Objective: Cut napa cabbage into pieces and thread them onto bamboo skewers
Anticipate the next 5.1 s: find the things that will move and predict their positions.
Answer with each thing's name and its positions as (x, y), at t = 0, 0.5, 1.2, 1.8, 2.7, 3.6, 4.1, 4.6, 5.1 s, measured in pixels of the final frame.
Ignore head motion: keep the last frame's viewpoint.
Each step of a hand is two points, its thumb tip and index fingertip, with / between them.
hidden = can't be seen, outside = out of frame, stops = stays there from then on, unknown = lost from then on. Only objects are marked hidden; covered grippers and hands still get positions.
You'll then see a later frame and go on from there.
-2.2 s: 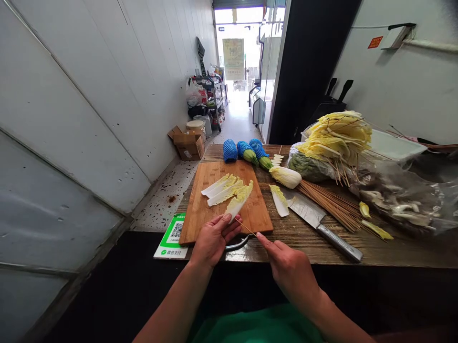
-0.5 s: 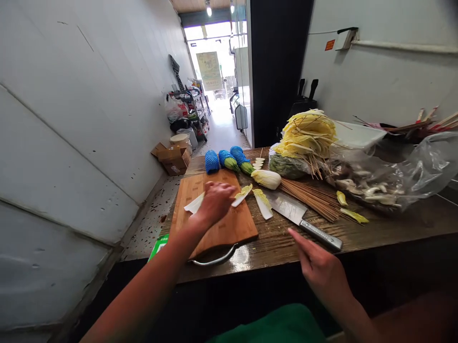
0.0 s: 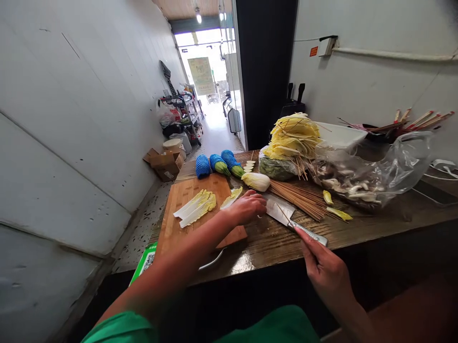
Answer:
thin bamboo skewer: (292, 224) (290, 226) (277, 287) (263, 280) (280, 295) (263, 328) (264, 334) (266, 338) (263, 332)
broad napa cabbage leaf piece: (256, 204) (245, 231) (217, 299) (206, 312) (217, 327) outside outside outside outside
right hand: (303, 247)/(295, 229) (300, 246)/(292, 229) (266, 282)/(246, 270) (248, 282)/(233, 271) (251, 291)/(235, 281) (254, 334)/(235, 322) (254, 341)/(234, 331) outside/(236, 336) (253, 338)/(237, 331)

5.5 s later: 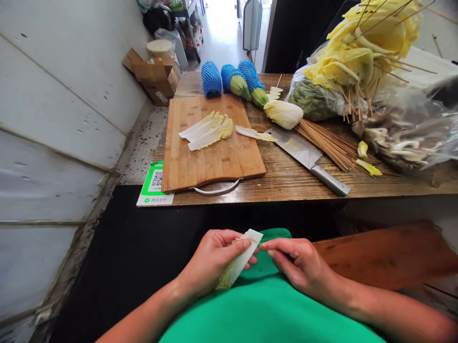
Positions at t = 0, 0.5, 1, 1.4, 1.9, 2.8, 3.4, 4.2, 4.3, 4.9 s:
thin bamboo skewer: (278, 254) (272, 247) (262, 239) (258, 227) (265, 210) (265, 196) (270, 198) (269, 203) (269, 207) (270, 214)
broad napa cabbage leaf piece: (239, 258) (232, 252) (242, 255) (227, 237) (248, 212) (247, 196) (253, 199) (248, 209) (246, 221) (250, 233)
long napa cabbage leaf piece: (210, 137) (210, 137) (210, 137) (210, 137) (210, 137) (229, 163) (208, 160) (209, 192) (210, 205) (215, 220)
left hand: (254, 240)/(259, 250) (246, 234)/(252, 239) (258, 234)/(261, 245) (240, 215)/(244, 219) (204, 162)/(202, 157) (214, 188)/(214, 181) (228, 165)/(239, 169) (238, 175)/(231, 179) (238, 182)/(235, 188) (238, 197)/(242, 199)
right hand: (270, 253)/(257, 254) (268, 254)/(267, 264) (263, 246)/(259, 260) (271, 242)/(262, 248) (275, 224)/(262, 227) (271, 203)/(259, 204) (277, 211)/(265, 212) (277, 212)/(263, 212) (278, 215)/(264, 217) (278, 222)/(264, 224)

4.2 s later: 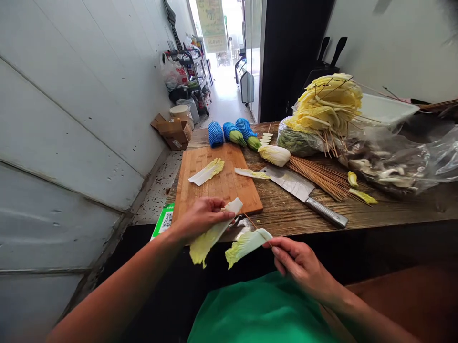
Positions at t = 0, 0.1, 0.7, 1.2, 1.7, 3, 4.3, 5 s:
thin bamboo skewer: (266, 240) (266, 244) (268, 251) (270, 253) (272, 255) (270, 259) (266, 231) (272, 227)
broad napa cabbage leaf piece: (248, 247) (246, 259) (251, 272) (253, 274) (254, 276) (249, 284) (246, 251) (251, 239)
long napa cabbage leaf piece: (213, 232) (214, 244) (218, 259) (220, 260) (222, 262) (225, 270) (239, 243) (244, 232)
napa cabbage leaf piece: (207, 172) (207, 172) (207, 172) (207, 172) (207, 172) (207, 172) (205, 172) (221, 183)
left hand: (236, 215)/(232, 218) (236, 222)/(235, 226) (237, 236)/(242, 237) (239, 234)/(243, 237) (241, 237)/(242, 245) (246, 243)/(249, 255) (200, 183)/(198, 178) (207, 191)/(211, 175)
right hand: (273, 249)/(263, 250) (274, 252)/(263, 255) (275, 260)/(265, 262) (279, 262)/(267, 264) (279, 263)/(268, 266) (276, 270)/(263, 272) (275, 246)/(264, 250) (278, 237)/(268, 237)

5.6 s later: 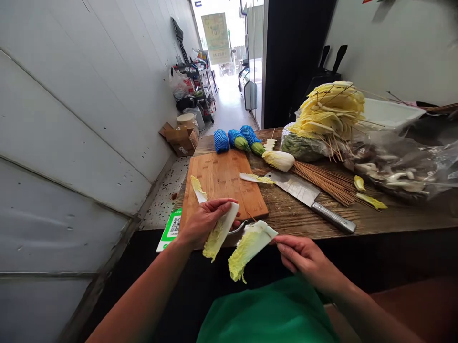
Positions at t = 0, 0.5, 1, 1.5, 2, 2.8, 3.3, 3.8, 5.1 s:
thin bamboo skewer: (270, 237) (271, 240) (271, 242) (273, 243) (275, 244) (275, 246) (276, 246) (273, 240) (272, 235)
broad napa cabbage leaf piece: (251, 251) (254, 257) (253, 260) (255, 262) (257, 264) (256, 268) (257, 268) (253, 262) (253, 252)
long napa cabbage leaf piece: (245, 243) (247, 250) (247, 253) (249, 253) (251, 257) (249, 260) (250, 260) (247, 254) (246, 245)
napa cabbage leaf piece: (220, 232) (225, 237) (225, 235) (227, 237) (229, 238) (231, 243) (233, 246) (241, 243) (241, 234)
small napa cabbage leaf piece: (198, 190) (198, 190) (198, 190) (198, 190) (198, 190) (198, 190) (198, 190) (198, 190) (213, 217)
left hand: (232, 205)/(236, 201) (242, 218)/(245, 221) (241, 215)/(242, 217) (242, 220)/(248, 225) (245, 221)/(250, 229) (247, 226)/(254, 233) (250, 228)/(256, 235) (250, 227)/(255, 229) (226, 203)/(226, 202)
right hand: (276, 245)/(266, 248) (277, 248)/(268, 250) (277, 249)/(268, 253) (279, 250)/(271, 256) (281, 251)/(272, 255) (282, 253)/(271, 257) (282, 253)/(272, 258) (279, 248)/(268, 253) (280, 244)/(269, 247)

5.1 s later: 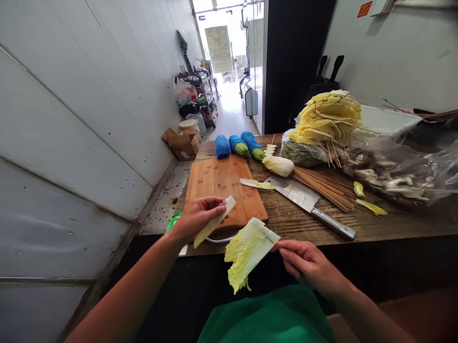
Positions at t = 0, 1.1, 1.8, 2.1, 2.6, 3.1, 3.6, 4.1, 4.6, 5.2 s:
thin bamboo skewer: (272, 241) (272, 248) (272, 249) (271, 248) (271, 248) (272, 249) (246, 201) (236, 234) (239, 238) (242, 244)
broad napa cabbage leaf piece: (253, 258) (254, 268) (253, 270) (251, 269) (252, 270) (253, 271) (261, 192) (245, 217) (250, 223) (249, 230)
long napa cabbage leaf piece: (246, 251) (248, 261) (246, 262) (244, 262) (245, 263) (246, 264) (258, 185) (241, 213) (243, 214) (247, 217)
napa cabbage leaf piece: (241, 239) (242, 251) (241, 251) (239, 251) (239, 251) (240, 254) (252, 178) (237, 208) stops
small napa cabbage leaf piece: (214, 222) (225, 240) (227, 244) (226, 246) (231, 242) (232, 248) (245, 173) (230, 204) (228, 204) (225, 208)
left hand: (227, 209)/(226, 207) (242, 223)/(245, 225) (243, 226)/(246, 229) (243, 228)/(249, 229) (245, 227)/(252, 229) (248, 232)/(253, 241) (238, 219)/(234, 203) (227, 226)/(228, 223) (238, 232)/(238, 232) (233, 227)/(234, 223)
right hand: (279, 250)/(269, 253) (280, 256)/(270, 260) (280, 257)/(269, 259) (277, 256)/(267, 259) (279, 256)/(269, 260) (279, 258)/(268, 263) (260, 220)/(251, 217) (248, 257)/(240, 260) (245, 256)/(240, 263) (248, 260)/(243, 264)

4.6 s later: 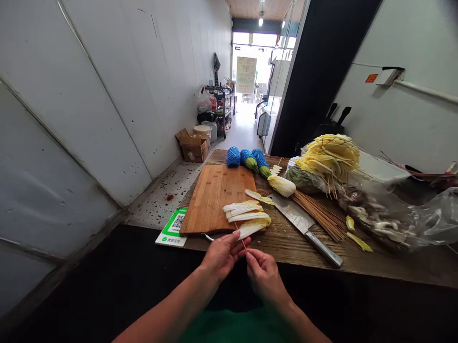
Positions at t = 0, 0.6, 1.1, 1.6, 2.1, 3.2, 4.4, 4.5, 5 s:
thin bamboo skewer: (241, 238) (243, 243) (242, 243) (242, 239) (241, 244) (287, 215) (348, 137) (351, 140) (354, 137)
broad napa cabbage leaf piece: (253, 227) (251, 233) (253, 234) (253, 231) (252, 236) (279, 198) (346, 136) (349, 138) (355, 139)
long napa cabbage leaf piece: (248, 217) (252, 221) (250, 227) (250, 225) (249, 228) (274, 188) (341, 133) (345, 135) (350, 135)
napa cabbage leaf piece: (245, 211) (242, 212) (242, 215) (244, 217) (244, 221) (268, 177) (338, 130) (340, 131) (346, 132)
small napa cabbage leaf piece: (240, 205) (237, 207) (237, 209) (236, 207) (239, 209) (262, 163) (334, 127) (337, 128) (342, 129)
left hand: (241, 233)/(240, 233) (237, 228)/(239, 224) (230, 219)/(230, 216) (234, 221)/(236, 219) (227, 214)/(230, 213) (268, 215)/(265, 201) (231, 221)/(231, 214) (231, 221)/(231, 214) (252, 193)/(255, 188)
right hand: (245, 253)/(237, 262) (248, 257)/(240, 263) (249, 261)/(242, 267) (249, 259)/(242, 263) (249, 263)/(240, 267) (309, 252)/(292, 247) (354, 149)/(356, 153) (359, 146)/(365, 150) (321, 209)/(323, 213)

